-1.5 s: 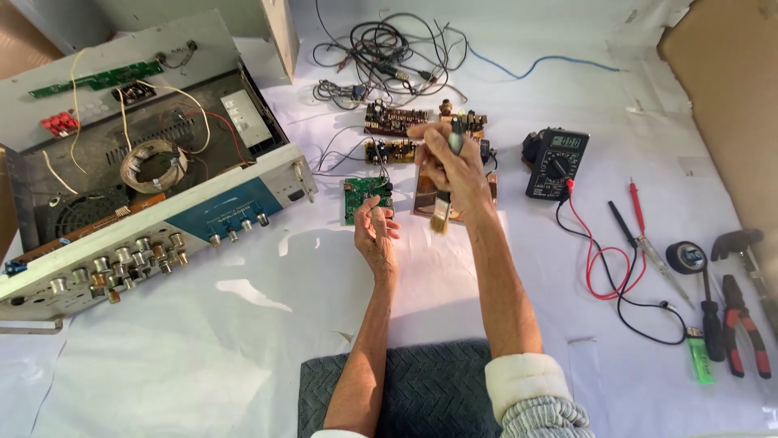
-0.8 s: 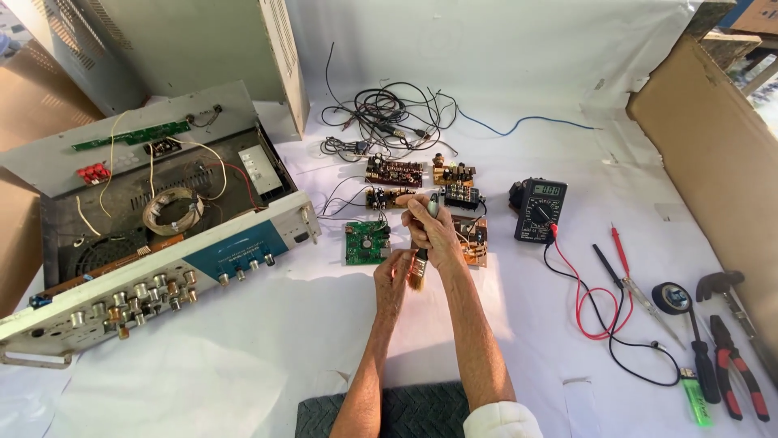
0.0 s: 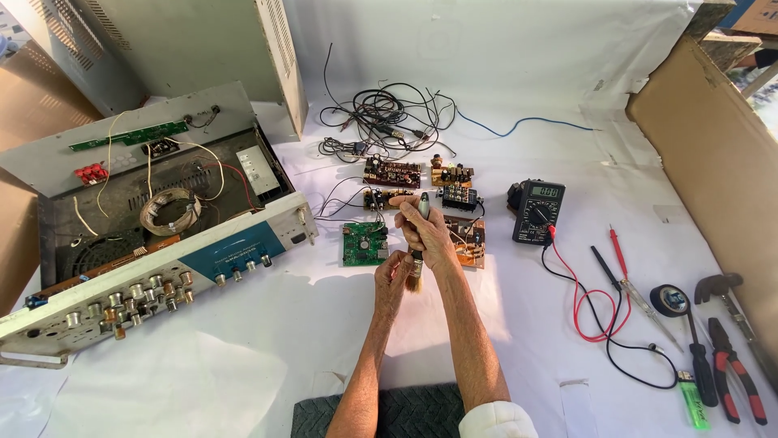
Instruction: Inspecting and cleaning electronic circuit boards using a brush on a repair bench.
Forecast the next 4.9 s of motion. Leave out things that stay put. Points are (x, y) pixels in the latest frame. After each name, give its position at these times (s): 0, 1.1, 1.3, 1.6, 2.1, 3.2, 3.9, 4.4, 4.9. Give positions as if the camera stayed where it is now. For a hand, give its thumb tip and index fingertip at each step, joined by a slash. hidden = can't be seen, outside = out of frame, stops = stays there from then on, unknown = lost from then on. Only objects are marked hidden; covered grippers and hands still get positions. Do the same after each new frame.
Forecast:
paintbrush with pale handle: (418, 246) (427, 242) (431, 242) (440, 235) (446, 235) (461, 229) (472, 235) (410, 239) (488, 220)
left hand: (411, 256)/(414, 268) (412, 256)/(415, 268) (411, 258)/(414, 268) (416, 260)/(418, 265) (419, 263)/(421, 264) (391, 265)/(395, 251) (365, 258)/(365, 246) (348, 264)/(336, 249) (361, 263)/(356, 246)
right hand: (401, 203)/(391, 201) (418, 197)/(406, 193) (435, 198)/(412, 189) (436, 191)/(425, 186) (447, 187)/(436, 183) (464, 184)/(453, 178) (447, 191)/(448, 192) (387, 238)/(387, 237) (466, 211)/(463, 211)

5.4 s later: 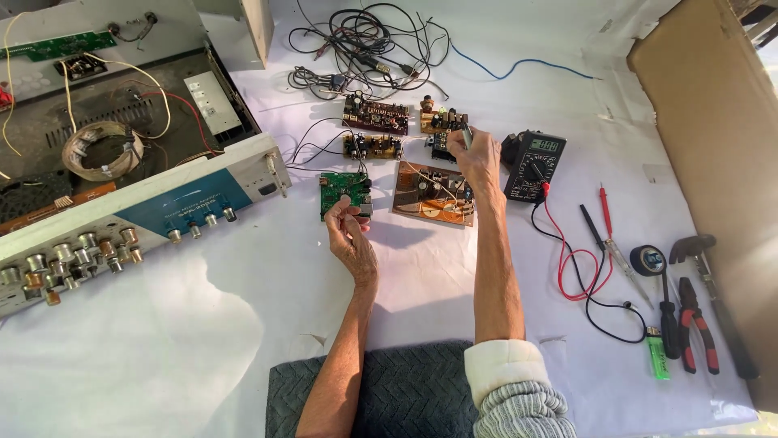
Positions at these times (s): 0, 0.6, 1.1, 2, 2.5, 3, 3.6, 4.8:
paintbrush with pale handle: (472, 148) (463, 131) (467, 124) (471, 156) (430, 216) (488, 193) (444, 189) (439, 181)
small yellow-brown circuit board: (442, 120) (442, 120) (439, 118) (417, 135) (370, 207) (388, 216) stops
left hand: (346, 218)/(348, 202) (346, 217)/(351, 201) (349, 218)/(352, 201) (360, 206)/(368, 191) (377, 205)/(375, 181) (397, 222)/(385, 191) (400, 219)/(384, 188) (403, 222)/(387, 195)
right hand: (449, 140)/(448, 139) (443, 145)/(440, 138) (448, 121)/(446, 119) (420, 145)/(425, 143) (380, 211)/(385, 206) (552, 165)/(510, 143) (440, 173)/(440, 188) (469, 145)/(447, 170)

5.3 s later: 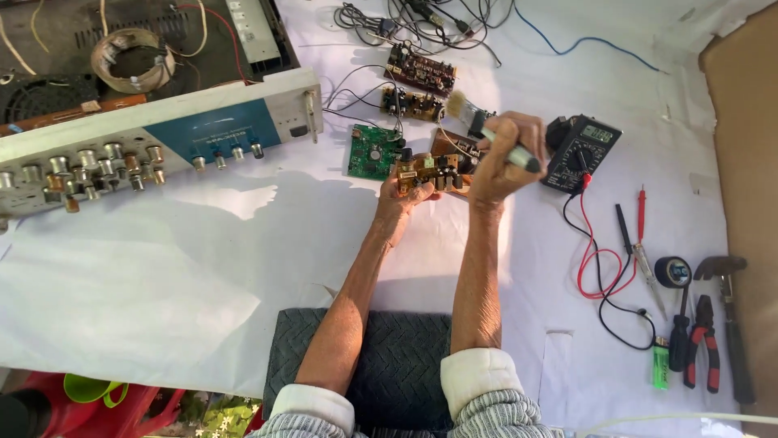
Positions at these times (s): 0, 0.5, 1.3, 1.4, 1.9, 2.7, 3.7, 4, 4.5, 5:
paintbrush with pale handle: (489, 131) (495, 140) (502, 141) (492, 142) (474, 148) (455, 147) (467, 161) (467, 164) (490, 146) (471, 209)
small yellow-brown circuit board: (428, 175) (424, 169) (419, 167) (420, 166) (419, 170) (419, 170) (417, 170) (417, 170) (414, 165) (406, 157)
left hand: (432, 183)/(420, 152) (429, 183)/(417, 156) (424, 179)/(409, 153) (423, 180)/(410, 155) (427, 181)/(414, 154) (429, 180)/(412, 151) (424, 180)/(411, 153) (421, 181)/(407, 155) (415, 176)/(403, 150) (400, 164)/(381, 144)
right hand: (501, 112)/(483, 119) (545, 112)/(506, 135) (535, 114)/(507, 129) (522, 108)/(500, 129) (492, 111)/(477, 131) (469, 111)/(456, 133) (449, 163)/(457, 161) (453, 174)/(457, 168) (487, 144)/(490, 137) (445, 209)/(453, 198)

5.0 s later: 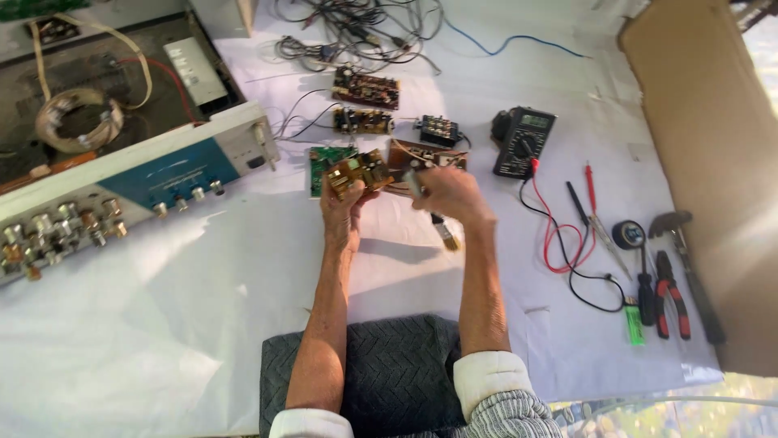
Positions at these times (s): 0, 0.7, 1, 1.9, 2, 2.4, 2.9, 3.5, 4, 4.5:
paintbrush with pale handle: (430, 212) (415, 232) stops
small yellow-brown circuit board: (359, 174) (357, 176) (359, 179) (373, 184) (372, 185) (370, 183) (371, 182) (355, 179) (357, 182) (360, 183)
clear tester screwdriver: (609, 243) (598, 222) (594, 216) (611, 173) (566, 154) (386, 139) (389, 155) (400, 144) (383, 156) (398, 151)
left hand: (354, 182)/(333, 166) (355, 184)/(335, 168) (364, 186)/(343, 169) (374, 197)/(355, 173) (373, 198)/(356, 172) (381, 194)/(358, 168) (377, 194)/(353, 171) (359, 188)/(339, 175) (347, 185)/(351, 171) (350, 184)/(342, 164)
right hand: (405, 216)/(411, 204) (591, 212)/(590, 204) (588, 221)/(589, 212) (610, 154)/(611, 130) (578, 127)/(579, 113) (443, 95)/(439, 81) (425, 126)/(426, 112) (442, 126)/(441, 112) (425, 123)/(428, 116) (425, 124)/(428, 115)

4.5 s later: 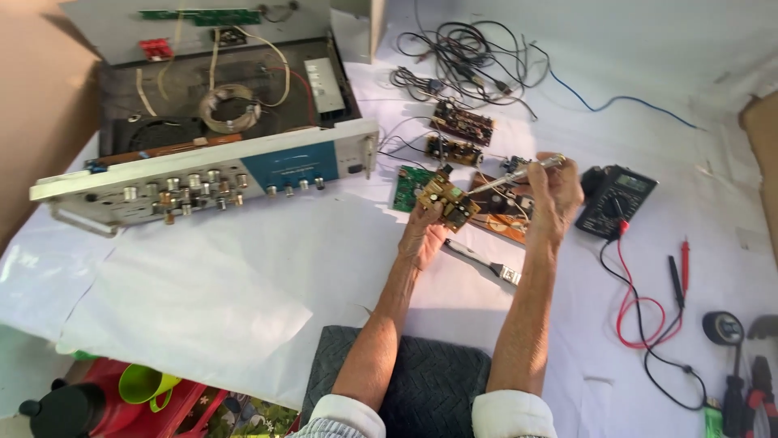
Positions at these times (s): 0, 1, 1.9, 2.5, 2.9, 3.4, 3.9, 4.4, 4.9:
clear tester screwdriver: (514, 176) (509, 170) (497, 171) (501, 170) (510, 170) (506, 174) (502, 175) (502, 173) (497, 171)
left hand: (439, 201)/(434, 181) (448, 211)/(439, 187) (447, 209)/(440, 189) (450, 209)/(443, 186) (449, 209)/(448, 191) (436, 204)/(450, 191) (431, 200)/(446, 186) (433, 200)/(442, 182) (435, 201)/(436, 179)
right hand: (531, 160)/(535, 153) (524, 159)/(532, 149) (504, 160)/(516, 151) (514, 158)/(521, 153) (525, 158)/(532, 149) (523, 161)/(528, 151) (518, 163)/(525, 155) (514, 162)/(522, 155) (504, 167)/(518, 161)

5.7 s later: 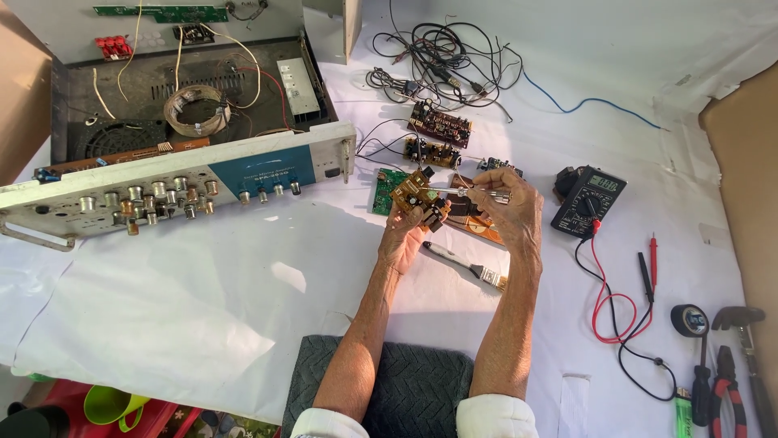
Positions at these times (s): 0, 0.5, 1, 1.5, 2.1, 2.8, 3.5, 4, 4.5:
clear tester screwdriver: (468, 192) (452, 204) (463, 197) (479, 195) (486, 184) (491, 179) stops
left hand: (419, 206)/(414, 183) (416, 205)/(411, 181) (419, 205)/(411, 181) (424, 208)/(417, 185) stops
right hand: (467, 190)/(478, 181) (451, 211)/(456, 198) (464, 200)/(465, 189) (480, 203)/(488, 188) (495, 182)/(506, 169) (506, 172)/(512, 166) stops

